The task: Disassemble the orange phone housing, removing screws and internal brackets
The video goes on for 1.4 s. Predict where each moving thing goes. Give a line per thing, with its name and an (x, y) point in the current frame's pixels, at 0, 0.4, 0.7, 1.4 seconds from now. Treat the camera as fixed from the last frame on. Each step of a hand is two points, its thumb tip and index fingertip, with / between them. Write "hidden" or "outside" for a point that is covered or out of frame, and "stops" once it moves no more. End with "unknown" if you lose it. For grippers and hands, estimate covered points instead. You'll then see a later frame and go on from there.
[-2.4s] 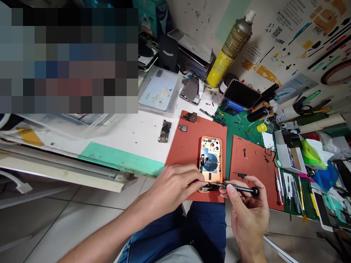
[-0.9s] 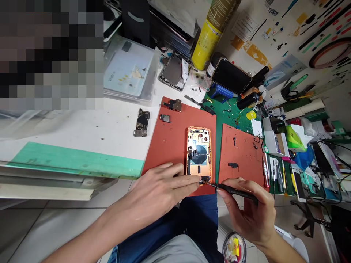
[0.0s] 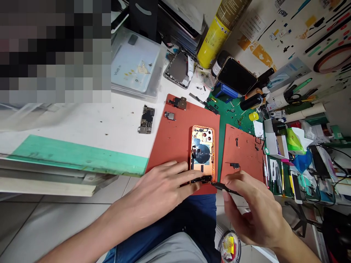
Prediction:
right hand: (224, 193)/(220, 187) (227, 191)/(222, 190) (225, 190)/(221, 189) (223, 190)/(223, 196)

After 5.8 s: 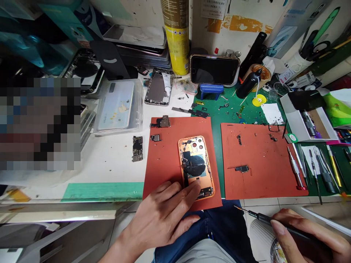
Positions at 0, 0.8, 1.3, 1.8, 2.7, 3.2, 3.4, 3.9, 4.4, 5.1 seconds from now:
orange phone housing: (196, 167) (198, 170) (197, 168) (196, 189) (177, 200) (179, 201) (179, 203) (179, 200) (180, 198) (181, 195)
black precision screwdriver: hidden (340, 174) (306, 158) (328, 184) (254, 204) (268, 218) (269, 223) (272, 235) (267, 226) (241, 185)
left hand: (196, 215)/(198, 187) (180, 167)/(218, 169) (184, 162)/(218, 168) (187, 191)/(197, 178) (217, 212)/(217, 214) (216, 217)/(215, 223) (217, 219)/(217, 224) (216, 219)/(216, 222) (224, 231)/(216, 218) (177, 211)/(178, 176)

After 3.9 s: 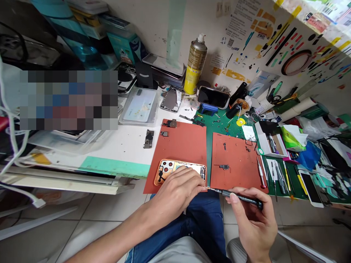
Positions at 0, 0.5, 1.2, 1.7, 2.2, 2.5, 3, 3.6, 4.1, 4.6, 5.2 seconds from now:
black precision screwdriver: (237, 197) (235, 192) (223, 168) (221, 167) (216, 165) (213, 163) (212, 162) (212, 162) (213, 163) (213, 164) (253, 192)
left hand: (205, 185)/(203, 191) (208, 195)/(203, 189) (175, 186)/(180, 160) (175, 186)/(178, 160) (174, 185)/(178, 161) (176, 186)/(177, 161) (175, 186)/(177, 161) (176, 186)/(177, 161) (176, 186)/(177, 161) (176, 185)/(178, 162) (195, 198)/(201, 172)
right hand: (232, 198)/(244, 193) (232, 194)/(242, 189) (219, 171)/(221, 162) (217, 170)/(218, 160) (210, 168)/(208, 164) (206, 163)/(207, 162) (206, 162)/(206, 162) (206, 162)/(206, 162) (205, 162)/(206, 163) (204, 162)/(206, 164) (246, 190)/(257, 185)

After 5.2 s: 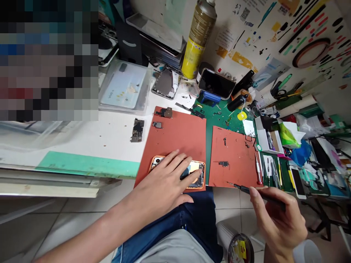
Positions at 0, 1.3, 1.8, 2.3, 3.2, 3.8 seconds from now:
orange phone housing: (178, 173) hidden (187, 163) (192, 160) (195, 162) (195, 160)
black precision screwdriver: (258, 194) (297, 182) (287, 173) stops
right hand: (249, 191)/(263, 188) (295, 184)/(294, 184) (286, 174)/(283, 171) (244, 171)/(238, 167) (210, 184)/(204, 181) (221, 177)/(213, 174)

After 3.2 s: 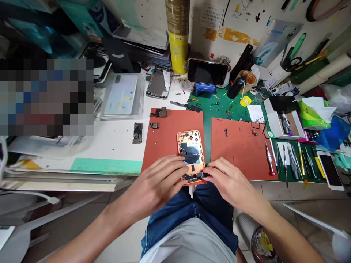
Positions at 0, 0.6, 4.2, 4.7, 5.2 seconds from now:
silver screwdriver with red cap: (269, 159) (269, 159) (271, 156) (233, 167) (215, 166)
left hand: (184, 181)/(191, 170) (192, 181)/(199, 176) unknown
right hand: (209, 178)/(202, 174) (219, 170)/(210, 167) (273, 153)/(282, 154) (236, 159)/(241, 160) (212, 158)/(221, 160)

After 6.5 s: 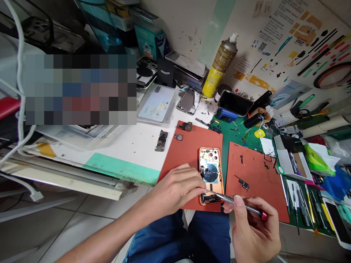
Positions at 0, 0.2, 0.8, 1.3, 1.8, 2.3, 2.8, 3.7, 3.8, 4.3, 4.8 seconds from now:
silver screwdriver with red cap: (240, 205) (239, 206) (240, 205) (254, 209) (251, 208) (249, 208) (245, 206) stops
left hand: (205, 190)/(206, 192) (206, 191)/(206, 192) (207, 195)/(207, 189) (209, 205)/(217, 195) (204, 198)/(213, 200) (205, 199)/(213, 200) (207, 201)/(213, 203) (206, 200)/(205, 203) (206, 201)/(205, 203) (206, 201)/(203, 205) (206, 200)/(201, 205)
right hand: (235, 196)/(249, 201) (233, 196)/(247, 204) (234, 195)/(248, 200) (248, 206)/(255, 207) (245, 203)/(249, 208) (242, 208)/(243, 208) (242, 203)/(240, 204) (241, 204)/(239, 202) (242, 203)/(238, 201) (240, 204)/(238, 208) (240, 202)/(239, 206)

